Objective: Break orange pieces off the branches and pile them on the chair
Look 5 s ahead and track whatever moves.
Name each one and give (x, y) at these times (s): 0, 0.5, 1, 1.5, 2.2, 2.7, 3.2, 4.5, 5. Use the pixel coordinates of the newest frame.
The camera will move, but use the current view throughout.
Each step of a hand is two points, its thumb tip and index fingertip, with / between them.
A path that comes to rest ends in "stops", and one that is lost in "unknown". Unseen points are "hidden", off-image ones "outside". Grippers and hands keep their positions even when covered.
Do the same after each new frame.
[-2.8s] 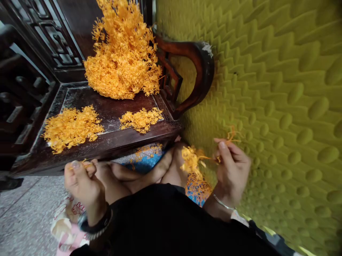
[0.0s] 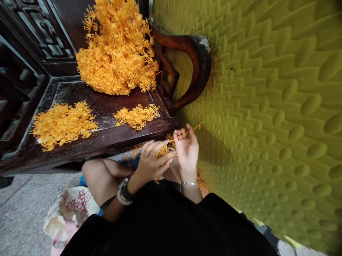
orange plastic branch: (167, 148) (161, 174) (188, 171) (178, 154) (177, 159) (174, 165) (155, 165) (155, 168) (146, 163)
left hand: (170, 158)/(173, 152) (135, 163)/(137, 167) unknown
right hand: (190, 128)/(189, 126) (185, 133)/(181, 133) (220, 132)/(214, 134) (199, 122)/(196, 125) (191, 122)/(191, 125) (195, 127)/(191, 130) (174, 142)/(171, 145) (155, 153)/(149, 162) (142, 175)/(153, 134)

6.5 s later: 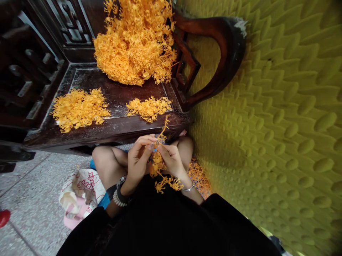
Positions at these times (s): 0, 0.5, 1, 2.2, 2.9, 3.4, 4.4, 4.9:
orange plastic branch: (159, 161) (166, 167) (167, 169) (165, 168) (173, 157) (173, 154) (146, 154) (159, 160)
left hand: (153, 144)/(155, 146) (155, 149)/(155, 147) (141, 156)/(141, 161) (160, 156)/(154, 166) (148, 149)/(154, 153) (168, 155)/(164, 151) unknown
right hand: (158, 145)/(161, 160) (166, 152)/(168, 166) (166, 145)/(162, 158) (162, 146)/(169, 166) (182, 142)/(182, 159) (180, 138)/(178, 158) (197, 139)/(201, 158) (223, 138)/(220, 162)

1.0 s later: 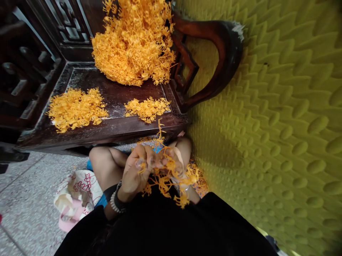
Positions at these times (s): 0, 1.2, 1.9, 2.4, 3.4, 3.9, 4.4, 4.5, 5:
orange plastic branch: (166, 171) (163, 170) (171, 158) (171, 155) (145, 155) (158, 161) (190, 151) (185, 147) (186, 147)
small orange sprig: hidden hidden hidden hidden hidden hidden hidden (95, 189) (167, 157)
left hand: (139, 157)/(139, 162) (158, 157)/(152, 167) (146, 150)/(152, 154) (166, 156)/(162, 152) unknown
right hand: (165, 146)/(160, 159) (160, 147)/(168, 167) (180, 143)/(180, 160) (178, 139)/(176, 159) (195, 140)/(199, 159) (220, 140)/(217, 163) (223, 128)/(209, 144) (217, 127)/(204, 140) (210, 138)/(200, 143)

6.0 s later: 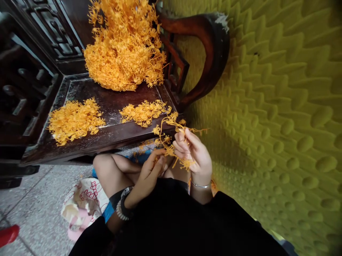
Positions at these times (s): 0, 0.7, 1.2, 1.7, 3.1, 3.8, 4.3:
orange plastic branch: (171, 132) (200, 129) (185, 133) (183, 133) (194, 129) (185, 133) (181, 136)
small orange sprig: (158, 159) (154, 172) (141, 113) hidden hidden hidden hidden
left hand: (164, 157)/(168, 155) (155, 164)/(154, 178) (147, 112)/(147, 115) (159, 102)/(158, 101) (159, 112)/(156, 124) (142, 110)/(145, 107) (149, 111)/(143, 97)
right hand: (185, 127)/(182, 140) (242, 124)/(227, 140) (215, 126)/(207, 136) (204, 132)/(198, 124) (203, 138)/(202, 149) (201, 134)/(200, 132) (191, 135)/(195, 133)

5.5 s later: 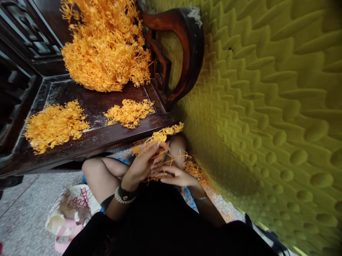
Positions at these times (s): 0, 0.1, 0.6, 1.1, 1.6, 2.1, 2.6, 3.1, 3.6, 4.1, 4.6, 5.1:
orange plastic branch: (159, 141) (160, 148) (163, 157) (153, 150) (157, 157) (158, 164) (152, 178) (145, 153) (132, 154) (145, 162) (145, 164) (133, 168)
small orange sprig: hidden hidden hidden hidden hidden (161, 137) (194, 121) (160, 141) (143, 143) (148, 152) (157, 153) (159, 136)
left hand: (159, 143)/(165, 150) (160, 147)/(165, 159) (151, 152)/(167, 166) (150, 146)/(154, 145) (156, 149)/(156, 156) (157, 151)/(159, 155) (154, 157)/(153, 165) (138, 144)/(142, 150) (140, 146)/(143, 147) (142, 150)/(143, 155) (134, 154)/(134, 165) (121, 149)/(128, 159)
right hand: (162, 178)/(153, 175) (171, 169)/(163, 160) (176, 153)/(172, 138) (164, 147)/(158, 149) (156, 147)/(151, 146) (164, 134)/(160, 140) (192, 120)/(183, 122) (160, 141)/(160, 149) (140, 147)/(148, 156) (148, 150)/(147, 161) (156, 150)/(155, 157) (159, 132)/(156, 142)

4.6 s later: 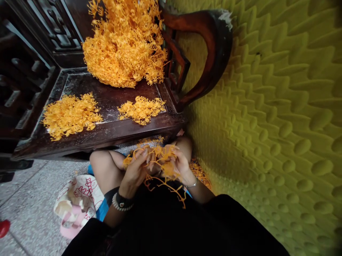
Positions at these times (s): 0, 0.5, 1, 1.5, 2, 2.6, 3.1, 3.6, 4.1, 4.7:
orange plastic branch: (158, 161) (146, 163) (138, 151) (137, 153) (145, 160) (152, 157) (143, 160) (127, 152) (130, 149) (130, 150)
small orange sprig: (170, 151) (173, 135) (162, 106) (160, 107) hidden hidden hidden hidden hidden hidden
small orange sprig: hidden hidden hidden hidden hidden (153, 140) (145, 140) (162, 102) (158, 106) hidden
left hand: (149, 150)/(147, 161) (137, 145)/(141, 154) (139, 137)/(138, 143) (141, 136)/(141, 145) (148, 144)/(147, 148) (151, 151)/(150, 154) (139, 151)/(138, 160) (130, 143)/(134, 147) (131, 140)/(135, 145) (137, 142)/(139, 147)
right hand: (170, 149)/(167, 155) (173, 131)/(168, 141) (163, 108)/(159, 103) (163, 111)/(159, 108) (146, 157)/(139, 144) (148, 145)/(154, 147) (148, 137)/(146, 141) (163, 106)/(159, 105) (160, 106)/(160, 106) (143, 138)/(140, 137)

